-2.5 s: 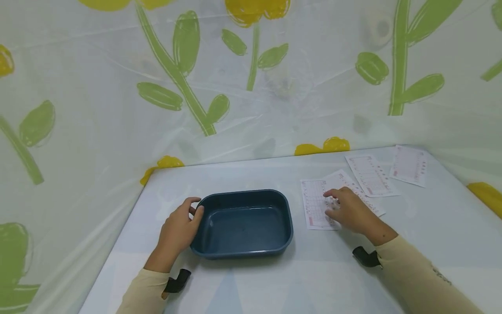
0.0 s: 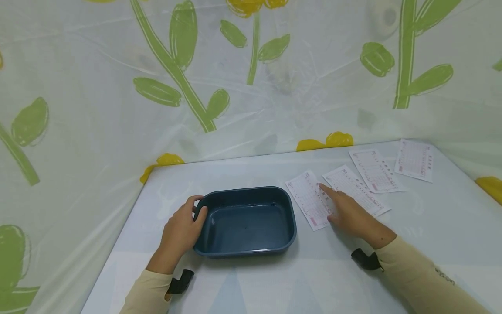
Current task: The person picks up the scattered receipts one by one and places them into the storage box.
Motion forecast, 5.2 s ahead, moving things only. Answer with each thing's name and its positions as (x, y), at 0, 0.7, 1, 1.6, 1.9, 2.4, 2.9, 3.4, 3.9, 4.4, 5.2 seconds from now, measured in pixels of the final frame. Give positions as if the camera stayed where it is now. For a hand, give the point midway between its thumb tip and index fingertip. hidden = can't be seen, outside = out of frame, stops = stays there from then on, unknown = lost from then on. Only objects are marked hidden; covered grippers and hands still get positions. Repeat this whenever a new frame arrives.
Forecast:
dark blue storage box: (245, 222) (246, 222) (250, 221) (255, 220) stops
white receipt with red print: (311, 200) (312, 197) (312, 191) (319, 177) (319, 172) (313, 173) (307, 172) (291, 183) (275, 194) (267, 199) (266, 207)
left hand: (201, 204) (198, 205) (202, 206) (209, 208) (211, 209) stops
right hand: (323, 203) (329, 193) (334, 191) (343, 183) (343, 182) (338, 183) (336, 181) (319, 192) (303, 201) (293, 203) (292, 209)

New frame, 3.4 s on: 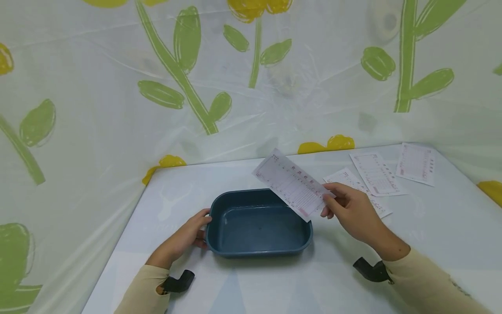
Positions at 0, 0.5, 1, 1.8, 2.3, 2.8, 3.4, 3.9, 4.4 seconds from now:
white receipt with red print: (292, 185) (276, 196) (268, 200) (268, 209) (267, 215) (266, 217) (265, 219) (266, 222) (265, 226)
right hand: (320, 194) (304, 203) (294, 205) (293, 211) (291, 214) stops

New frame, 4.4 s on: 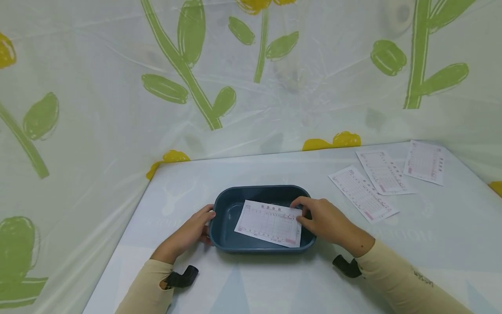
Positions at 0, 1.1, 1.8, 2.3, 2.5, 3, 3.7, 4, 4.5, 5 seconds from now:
right hand: (293, 215) (292, 219) (303, 208) (320, 205) (328, 201) (344, 195) (361, 191) (366, 192) (369, 194) (370, 195)

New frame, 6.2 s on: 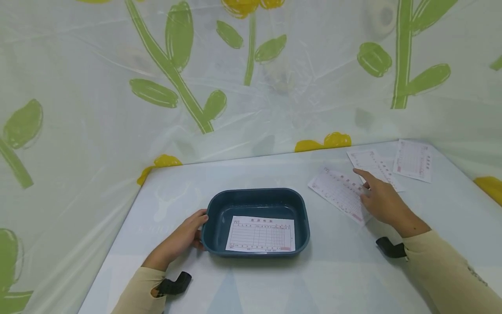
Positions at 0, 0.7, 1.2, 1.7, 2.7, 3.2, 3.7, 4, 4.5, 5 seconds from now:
white receipt with red print: (344, 193) (337, 182) (330, 180) (325, 181) (303, 187) (275, 198) (260, 202) (256, 205) (257, 213) (258, 220)
right hand: (357, 184) (354, 178) (350, 176) (347, 177) (325, 182) (293, 187) (274, 193) (270, 197) (268, 202) (268, 209)

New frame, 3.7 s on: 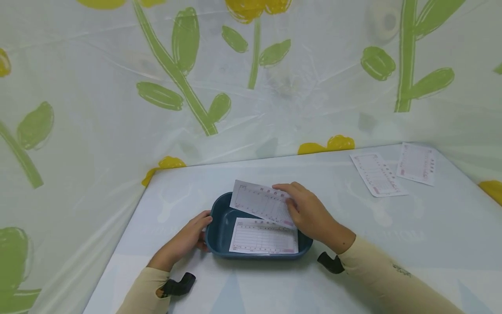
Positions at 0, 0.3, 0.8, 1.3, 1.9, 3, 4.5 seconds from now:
white receipt with red print: (264, 203) (260, 207) (261, 215) (262, 222) (263, 232) (266, 237) (266, 238)
right hand: (278, 195) (273, 198) (272, 204) (272, 211) (272, 217) (275, 227) (328, 195)

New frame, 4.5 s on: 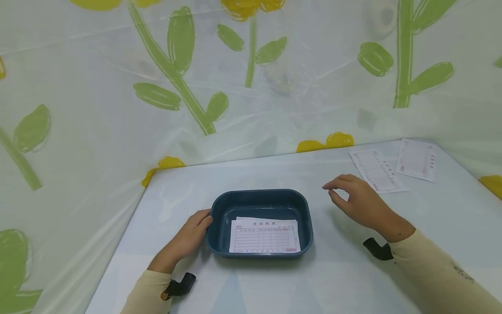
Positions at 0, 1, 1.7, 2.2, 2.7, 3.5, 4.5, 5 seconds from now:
right hand: (326, 193) (344, 184) (348, 181) (364, 177) (376, 177) (386, 178) stops

